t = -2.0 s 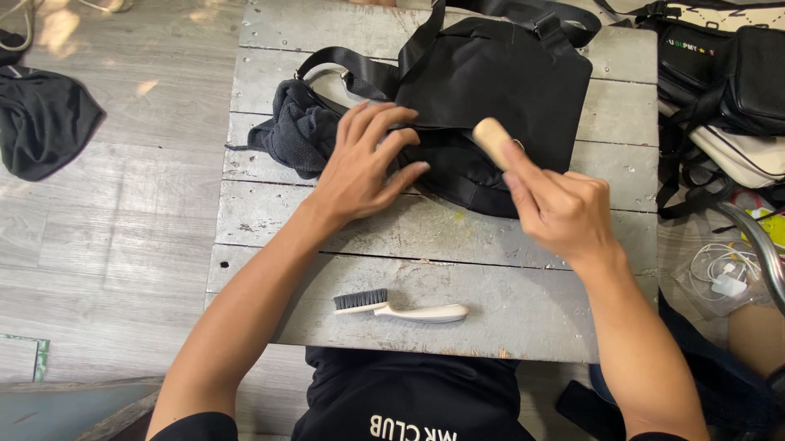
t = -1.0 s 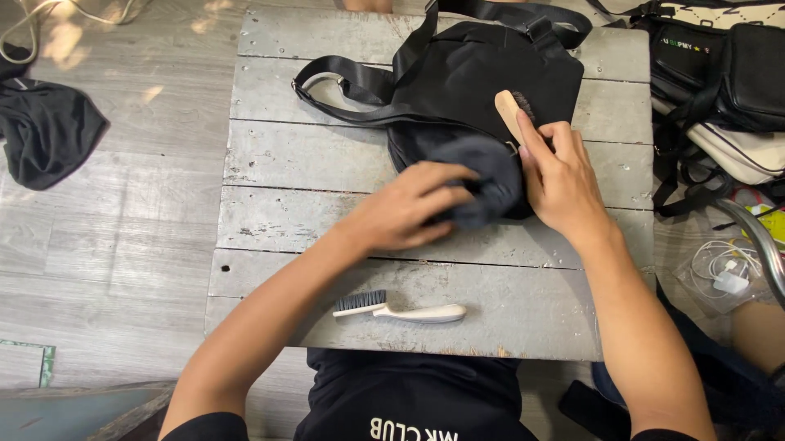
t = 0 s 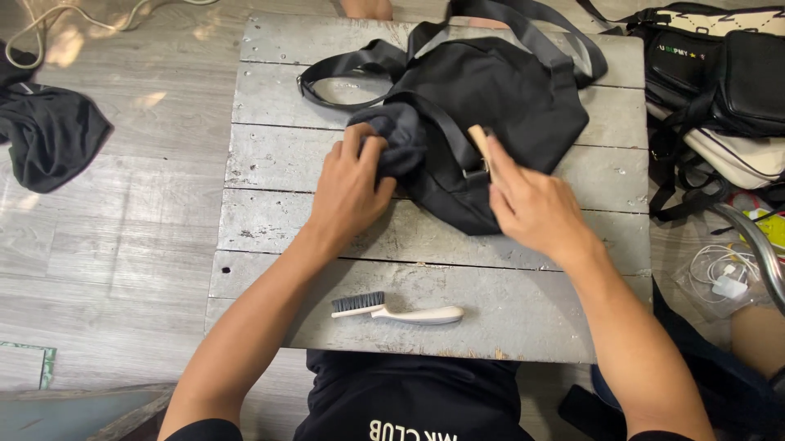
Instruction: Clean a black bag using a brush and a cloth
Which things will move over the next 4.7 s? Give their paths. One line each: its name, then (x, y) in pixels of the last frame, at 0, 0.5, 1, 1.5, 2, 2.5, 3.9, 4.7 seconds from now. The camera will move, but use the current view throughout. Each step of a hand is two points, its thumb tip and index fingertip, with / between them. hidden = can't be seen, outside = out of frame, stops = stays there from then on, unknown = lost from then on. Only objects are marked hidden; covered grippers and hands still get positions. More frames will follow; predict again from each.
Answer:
small black backpack: (491, 129) (482, 150) stops
wooden-handled brush: (485, 153) (437, 204) (493, 162) (486, 163) (496, 154) (498, 156) (437, 123) (461, 101)
dark blue-grey cloth: (390, 140) (380, 124) (330, 136) stops
left hand: (388, 181)/(386, 151) (360, 158)/(364, 123) (309, 156)/(311, 113) (410, 178)/(453, 169) (376, 218)/(376, 211) (399, 164)/(368, 169) (387, 156)/(378, 160) (387, 157)/(376, 162)
right hand: (492, 188)/(485, 137) (460, 241)/(438, 207) (499, 180)/(498, 140) (495, 187)/(469, 169) (502, 180)/(478, 163) (495, 181)/(478, 163) (447, 131)/(450, 123) (461, 120)/(462, 85)

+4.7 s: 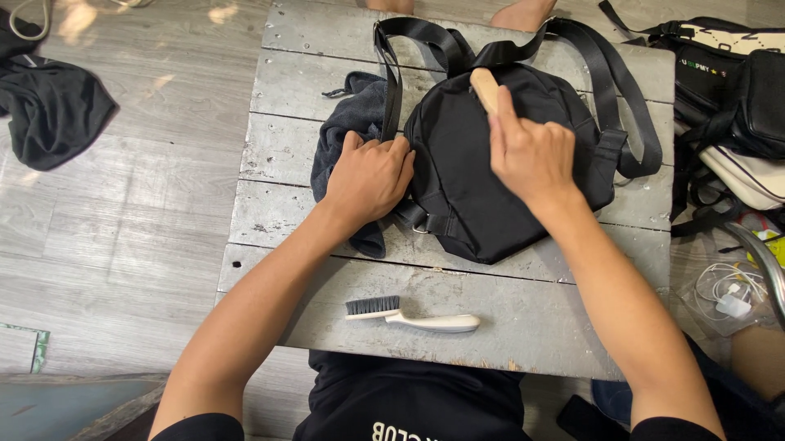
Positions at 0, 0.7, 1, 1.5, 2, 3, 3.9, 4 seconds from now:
wooden-handled brush: (494, 103) (476, 129) (482, 125) (478, 132) (483, 127) (501, 120) (512, 118) (504, 126)
right hand: (493, 123)/(497, 87) (482, 151)/(474, 118) (489, 147)/(481, 114) (480, 153)/(480, 137) (490, 147)/(488, 133) (505, 140)/(506, 124) (518, 135)/(513, 113) (512, 139)/(513, 124)

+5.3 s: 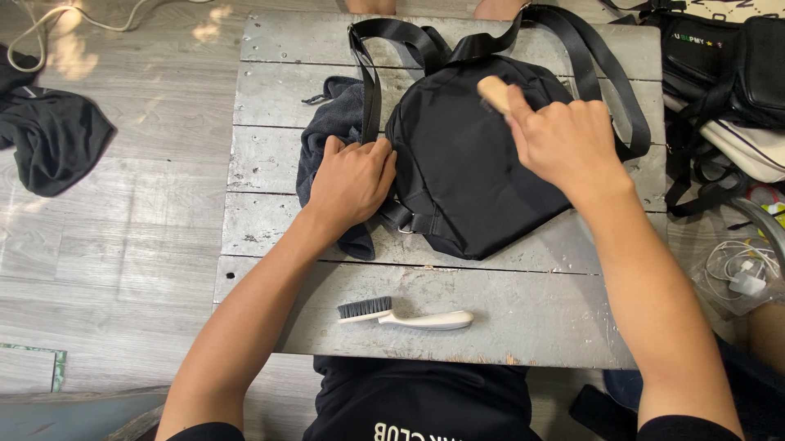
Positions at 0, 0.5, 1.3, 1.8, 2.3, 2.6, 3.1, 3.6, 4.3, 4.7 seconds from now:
wooden-handled brush: (507, 104) (529, 100) (525, 105) (624, 58) (547, 114) (527, 130) (531, 122) (531, 113) (511, 119) (547, 99)
right hand: (515, 123)/(508, 96) (529, 121)/(534, 99) (533, 121)/(530, 99) (613, 86)/(615, 47) (543, 133)/(539, 108) (539, 143)/(532, 120) (543, 139)/(532, 112) (534, 130)/(527, 106) (522, 132)/(514, 106) (538, 120)/(533, 91)

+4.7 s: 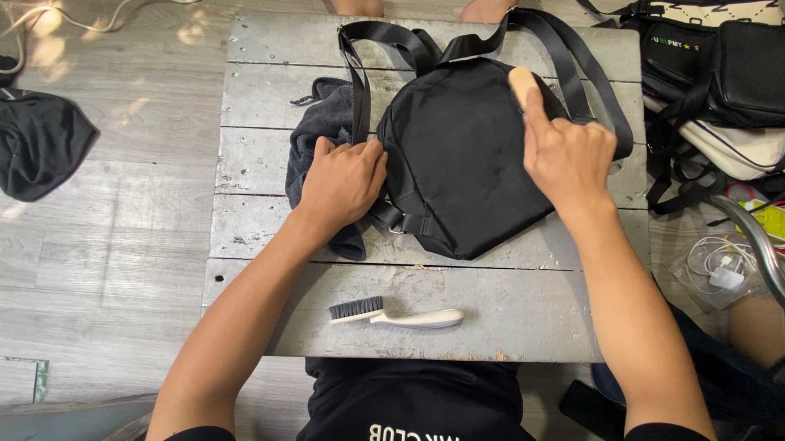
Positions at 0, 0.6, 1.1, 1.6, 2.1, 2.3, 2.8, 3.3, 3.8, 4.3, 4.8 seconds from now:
wooden-handled brush: (531, 102) (515, 111) (513, 115) (503, 118) (496, 120) (504, 112) (506, 111) (494, 117) (484, 122) (486, 119) (488, 116)
right hand: (523, 122)/(518, 94) (527, 125)/(516, 93) (521, 132)/(511, 104) (513, 131)/(505, 108) (508, 135)/(498, 113) (509, 135)/(498, 111) (506, 133)/(497, 112) (503, 134)/(491, 110) (495, 134)/(484, 113) stops

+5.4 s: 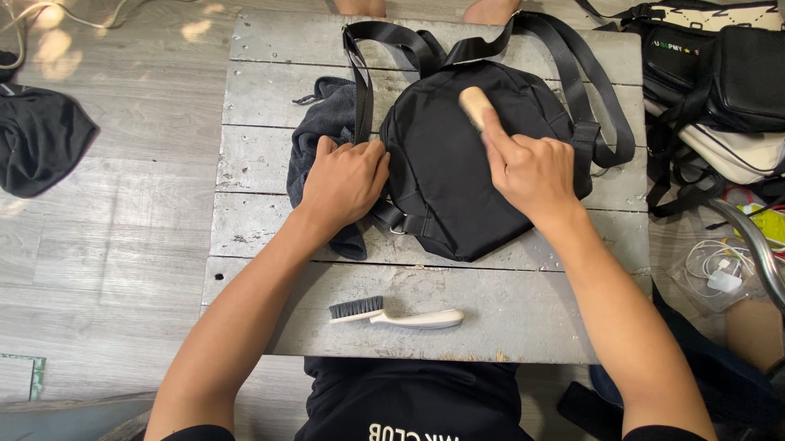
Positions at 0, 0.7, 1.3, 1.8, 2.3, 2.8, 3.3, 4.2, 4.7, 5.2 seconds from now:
wooden-handled brush: (485, 120) (474, 124) (463, 135) (455, 133) (453, 136) (441, 142) (497, 110) (437, 158) (442, 159) (423, 206)
left hand: (387, 159)/(376, 164) (388, 160)/(376, 164) (386, 158)/(376, 163) (387, 159)/(376, 164) (387, 157)/(376, 164) (387, 159)/(376, 163) (385, 158)/(375, 162) (387, 159)/(376, 163) (387, 157)/(375, 162) (358, 240)/(340, 151)
right hand: (491, 140)/(480, 117) (480, 151)/(464, 125) (478, 151)/(459, 126) (470, 153)/(456, 128) (463, 162)/(445, 138) (456, 159)/(439, 138) (501, 127)/(498, 100) (457, 174)/(443, 146) (463, 175)/(450, 151) (447, 224)/(427, 201)

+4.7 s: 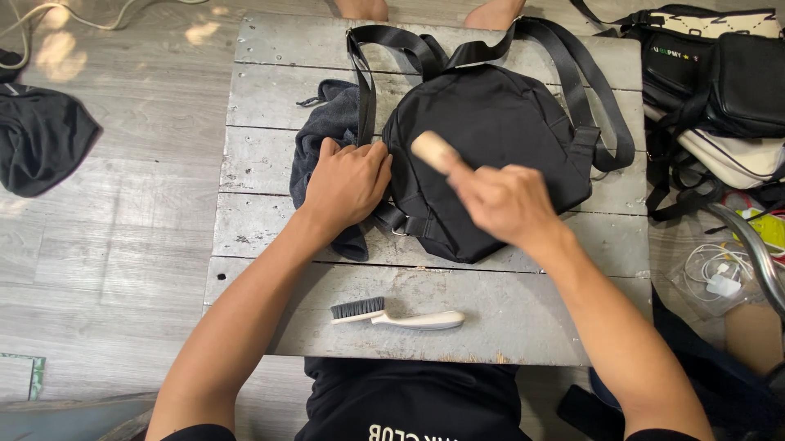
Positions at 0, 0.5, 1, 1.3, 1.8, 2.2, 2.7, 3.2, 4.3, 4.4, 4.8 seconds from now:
wooden-handled brush: (445, 162) (427, 208) (393, 269) (393, 268) (405, 277) stops
dark blue-grey cloth: (325, 135) (332, 148) (304, 162) (379, 191) (420, 215) (442, 218) (533, 173) (506, 159) (487, 153) stops
left hand: (389, 160)/(378, 165) (360, 242)/(343, 153) (297, 164)/(304, 154) (355, 158)/(366, 143) (403, 191)/(413, 176) (449, 250)/(450, 219) (427, 201)/(427, 189) (421, 206)/(412, 201) (419, 206)/(411, 201) (414, 190)/(412, 187) (397, 146)/(397, 113)
right hand: (465, 178)/(452, 154) (449, 226)/(430, 204) (414, 274)/(386, 268) (409, 271)/(380, 264) (415, 254)/(428, 232) (427, 244)/(467, 200) (515, 167)/(532, 145) (519, 163)/(512, 135) (478, 175)/(472, 136) stops

